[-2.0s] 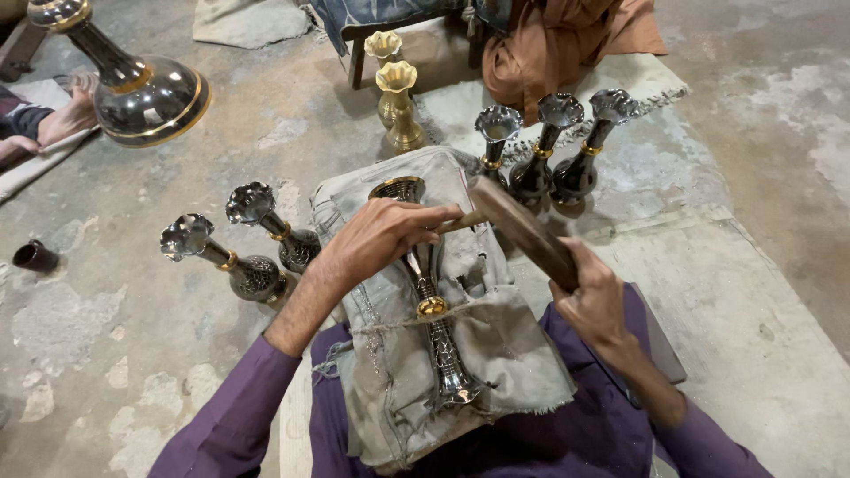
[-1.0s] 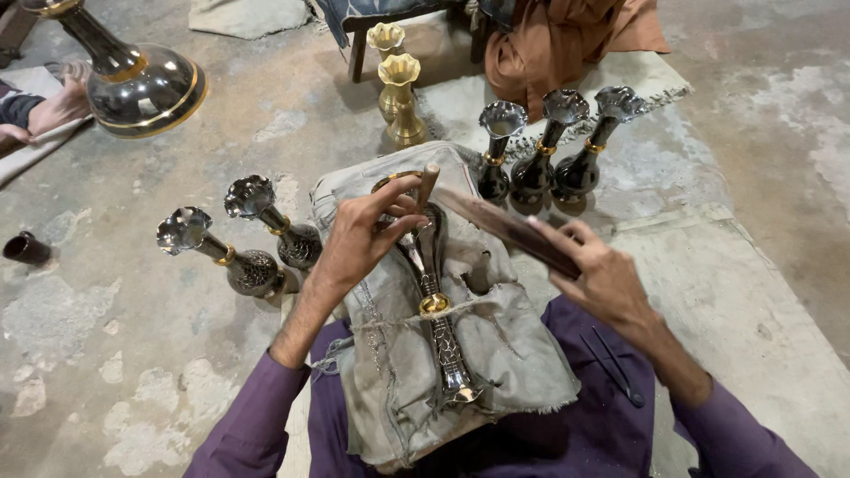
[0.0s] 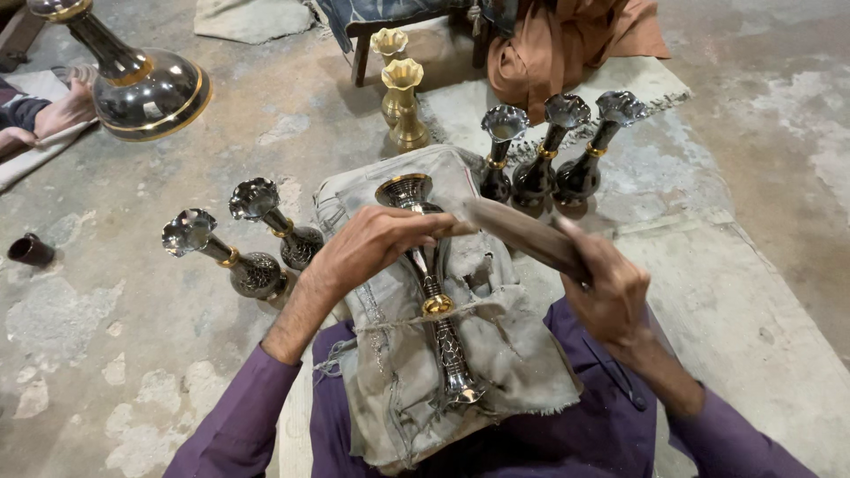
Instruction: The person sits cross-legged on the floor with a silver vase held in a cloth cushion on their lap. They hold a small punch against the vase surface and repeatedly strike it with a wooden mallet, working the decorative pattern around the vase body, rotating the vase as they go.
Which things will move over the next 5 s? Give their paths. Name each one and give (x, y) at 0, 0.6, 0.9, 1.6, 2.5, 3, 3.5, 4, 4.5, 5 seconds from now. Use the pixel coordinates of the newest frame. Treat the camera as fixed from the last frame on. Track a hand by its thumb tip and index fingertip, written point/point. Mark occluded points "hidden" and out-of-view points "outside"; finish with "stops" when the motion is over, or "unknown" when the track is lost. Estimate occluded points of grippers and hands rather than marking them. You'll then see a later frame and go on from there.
wooden mallet: (538, 240) (556, 229) (517, 248) (540, 235) (578, 211) (573, 245) (553, 240) (566, 222) (552, 198) (528, 159)
small engraving punch: (452, 230) (431, 200) (447, 203) (449, 213) (464, 217) (471, 227) (477, 232) (460, 217) (451, 214) (441, 200)
left hand: (431, 243)/(454, 219) (423, 224)/(436, 188) (431, 231)/(446, 189) (431, 233)/(450, 201) (446, 239)/(465, 205) (451, 242)/(476, 217) (451, 242)/(479, 217) (441, 235)/(460, 204) (439, 235)/(449, 199) (438, 224)/(436, 189)
right hand: (563, 267)/(572, 225) (557, 268)/(572, 215) (547, 281)/(531, 231) (567, 262)/(574, 219) (551, 296)/(564, 278) (561, 274)/(575, 256) (569, 277)/(581, 254) (593, 265)/(603, 236) (608, 222)/(599, 178) (590, 187)/(570, 134)

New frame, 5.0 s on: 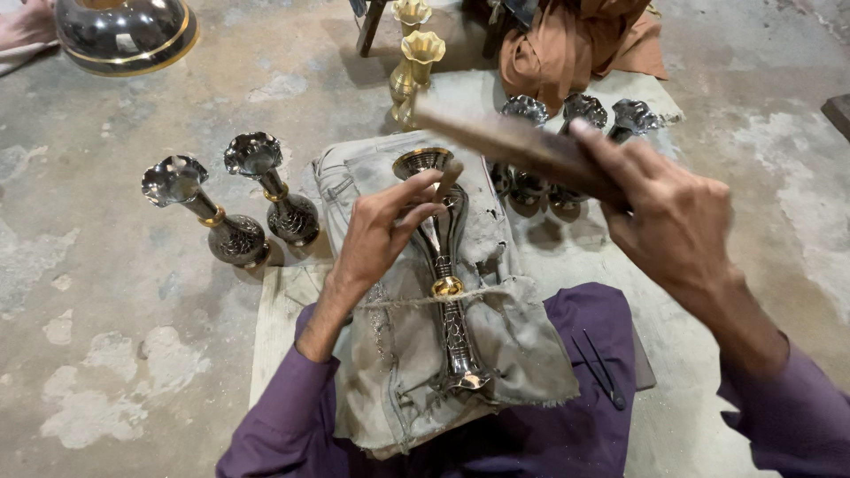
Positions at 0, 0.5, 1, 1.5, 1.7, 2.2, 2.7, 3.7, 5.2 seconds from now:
wooden mallet: (538, 154) (530, 140) (500, 140) (522, 187) (524, 207) (562, 182) (531, 204) (564, 240) (541, 137)
small engraving punch: (445, 185) (405, 186) (388, 195) (455, 182) (457, 185) (461, 196) (465, 202) (471, 226) (408, 200)
left hand: (438, 209)/(441, 172) (420, 209)/(400, 173) (410, 210)/(389, 190) (442, 210)/(451, 167) (441, 213)/(455, 168) (445, 218)/(457, 181) (450, 222)/(464, 188) (445, 233)/(469, 214) (422, 216)/(406, 188)
right hand: (594, 190)/(584, 135) (552, 150)/(510, 104) (538, 147)/(485, 98) (562, 230)/(547, 172) (567, 254)/(549, 190) (581, 239)/(590, 192) (578, 251)/(588, 202) (580, 255)/(594, 230) (540, 147)/(484, 111)

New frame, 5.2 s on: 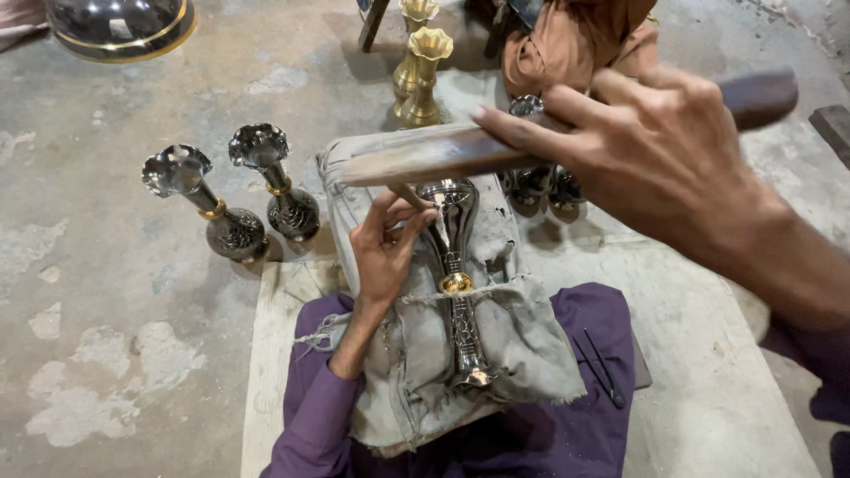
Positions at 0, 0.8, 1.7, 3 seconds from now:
wooden mallet: (551, 137) (554, 146) (535, 152) (545, 193)
small engraving punch: (410, 198) (423, 184) (435, 194) (456, 208)
left hand: (424, 214)/(409, 185) (435, 206)/(426, 171) (427, 218)/(432, 180) (439, 228)/(454, 198)
right hand: (549, 147)/(495, 109) (591, 166)/(548, 111) (571, 199)/(574, 143) (581, 209)/(582, 168)

